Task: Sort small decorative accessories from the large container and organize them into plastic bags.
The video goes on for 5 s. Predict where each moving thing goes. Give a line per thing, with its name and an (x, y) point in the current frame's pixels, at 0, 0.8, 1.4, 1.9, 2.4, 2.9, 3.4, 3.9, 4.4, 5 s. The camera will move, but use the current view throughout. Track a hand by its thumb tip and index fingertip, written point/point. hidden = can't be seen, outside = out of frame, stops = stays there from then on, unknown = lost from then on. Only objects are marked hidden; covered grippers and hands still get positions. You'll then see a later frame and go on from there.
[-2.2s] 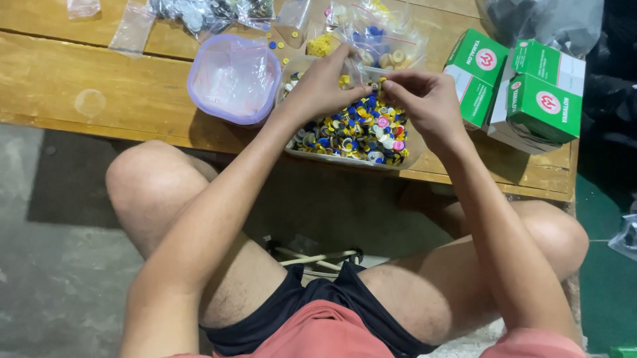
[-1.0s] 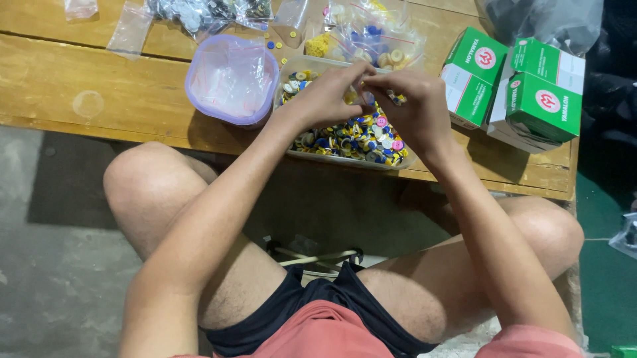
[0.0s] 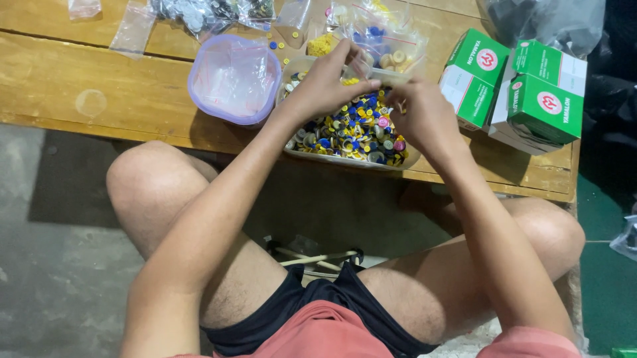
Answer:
small clear zip bag of yellow buttons: (353, 72) (353, 75) (352, 79) (359, 83) (361, 83) (338, 46) (346, 53) (352, 54) (352, 57) (354, 58)
left hand: (380, 83)/(364, 66) (378, 76)/(364, 58) (379, 83)/(365, 61) (382, 105)/(375, 68) (376, 93)/(375, 74) (360, 35)/(352, 43) (370, 42)/(356, 45) (375, 45)/(359, 42) (377, 50)/(367, 49) (386, 61)/(362, 46)
right hand: (396, 110)/(386, 104) (367, 122)/(368, 123) (367, 114)/(370, 119) (375, 74)/(378, 70) (364, 81)/(364, 81) (337, 133)/(334, 121) (338, 127)/(349, 128) (338, 147)/(336, 142) (338, 151)/(335, 144) (382, 65)/(376, 66)

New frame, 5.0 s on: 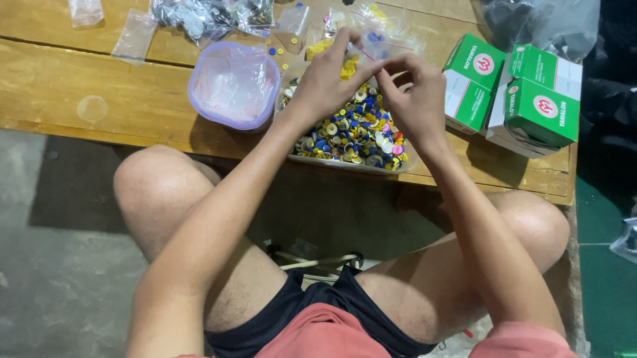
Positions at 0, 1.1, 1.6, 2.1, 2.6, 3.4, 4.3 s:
small clear zip bag of yellow buttons: (352, 64) (367, 66) (375, 112) (358, 133) (348, 92) (336, 80) (334, 83)
left hand: (383, 66)/(360, 51) (394, 89)/(395, 69) (379, 101)/(399, 103) (372, 109)/(390, 118) (357, 77)/(370, 78) (341, 60)/(355, 75) (330, 57)/(348, 64)
right hand: (379, 70)/(374, 71) (397, 43)/(391, 49) (398, 98)/(387, 92) (388, 131)/(381, 123) (397, 105)/(396, 102) (360, 168)/(360, 171) (355, 127)/(356, 115)

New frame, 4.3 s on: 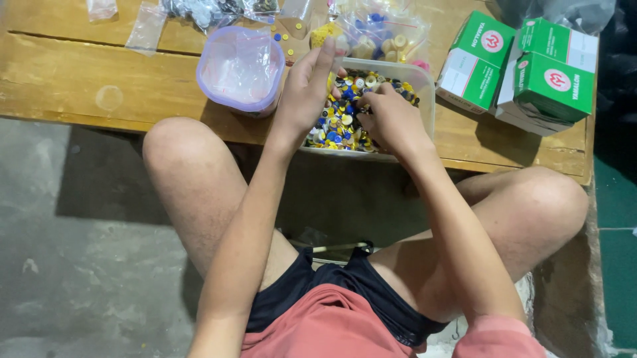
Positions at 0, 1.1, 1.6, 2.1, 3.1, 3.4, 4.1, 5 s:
small clear zip bag of yellow buttons: (333, 72) (337, 74) (337, 76) (339, 77) (340, 80) stops
left hand: (328, 45)/(348, 53) (338, 52)/(354, 66) (339, 52)/(353, 68) (339, 53)/(355, 67) (367, 84)/(362, 65) (367, 84)/(361, 66) (362, 76)/(354, 61) (363, 78)/(359, 71)
right hand: (359, 117)/(360, 105) (344, 126)/(341, 133) (356, 110)/(348, 110) (346, 122)/(346, 125) (377, 84)/(371, 80) (373, 86)/(369, 80) (368, 122)/(366, 112) (353, 124)/(353, 120)

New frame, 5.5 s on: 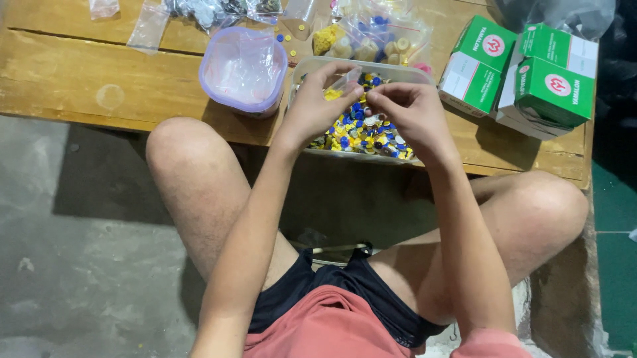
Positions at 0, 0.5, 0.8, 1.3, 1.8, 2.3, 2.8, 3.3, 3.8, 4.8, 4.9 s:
small clear zip bag of yellow buttons: (339, 87) (340, 89) (348, 99) (341, 86) (340, 89) (338, 90) (336, 88) (355, 110) (339, 85) stops
left hand: (362, 89)/(359, 68) (364, 91)/(358, 73) (369, 110)/(368, 82) (363, 85)/(360, 69) (362, 88)/(355, 80) (361, 87)/(354, 79) (358, 86)/(353, 78) (372, 119)/(374, 96) (356, 69)/(359, 73) (337, 58)/(345, 61) (337, 58)/(347, 61)
right hand: (366, 92)/(362, 101) (373, 89)/(364, 94) (375, 87)/(371, 89) (392, 110)/(389, 105) (343, 134)/(344, 134) (333, 133)/(343, 134) (335, 125)/(337, 136) (370, 100)/(367, 92) (385, 124)/(400, 133) (351, 142)/(352, 136) (348, 137)/(350, 136)

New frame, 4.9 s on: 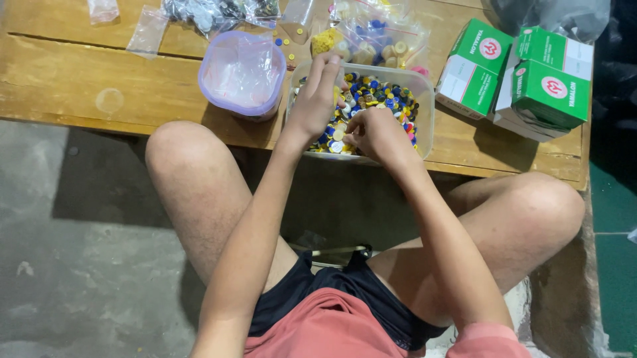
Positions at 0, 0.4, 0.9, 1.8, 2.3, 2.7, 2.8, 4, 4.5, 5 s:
small clear zip bag of yellow buttons: (336, 82) (347, 88) (355, 99) (327, 67) (332, 82) (328, 81) (328, 84) (328, 72) (330, 86) (329, 83)
left hand: (333, 59)/(344, 62) (368, 81)/(367, 70) (370, 83)/(376, 77) (345, 56)/(345, 53) (332, 48)/(346, 58) (318, 43)/(344, 56) (319, 43)/(342, 56) (347, 82)/(346, 54) (329, 48)/(343, 50) (322, 51)/(346, 60)
right hand: (346, 138)/(348, 137) (390, 73)/(389, 77) (394, 77)/(386, 80) (389, 101)/(393, 91) (374, 104)/(367, 97) (335, 109)/(345, 122) (323, 122)/(344, 116) (380, 123)/(382, 126) (347, 130)/(356, 106) (359, 122)/(360, 116)

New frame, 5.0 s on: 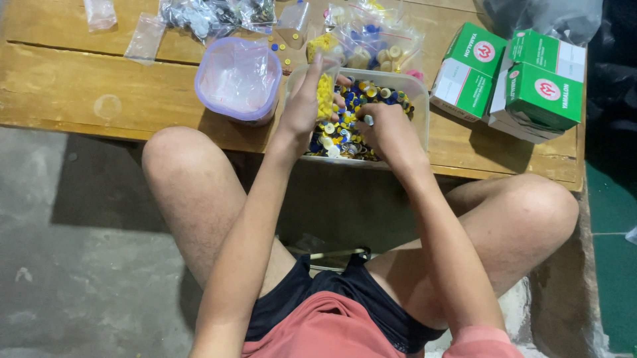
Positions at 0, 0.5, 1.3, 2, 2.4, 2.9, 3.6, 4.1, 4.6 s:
small clear zip bag of yellow buttons: (325, 87) (321, 83) (319, 86) (329, 87) (329, 90) (349, 92) (331, 80) (328, 86) (339, 90)
left hand: (319, 56)/(342, 64) (312, 50)/(338, 54) (311, 51)/(332, 64) (330, 58)/(336, 57) (345, 71)/(334, 56) (371, 102)/(367, 68) (327, 50)/(329, 39) (325, 54)/(341, 64) (364, 101)/(350, 61)
right hand: (356, 125)/(357, 120) (367, 111)/(361, 113) (352, 128)/(350, 122) (360, 137)/(348, 140) (352, 138)/(358, 145) (372, 82)/(377, 81) (375, 121)/(371, 122) (368, 140)/(367, 142) (370, 95)/(365, 93)

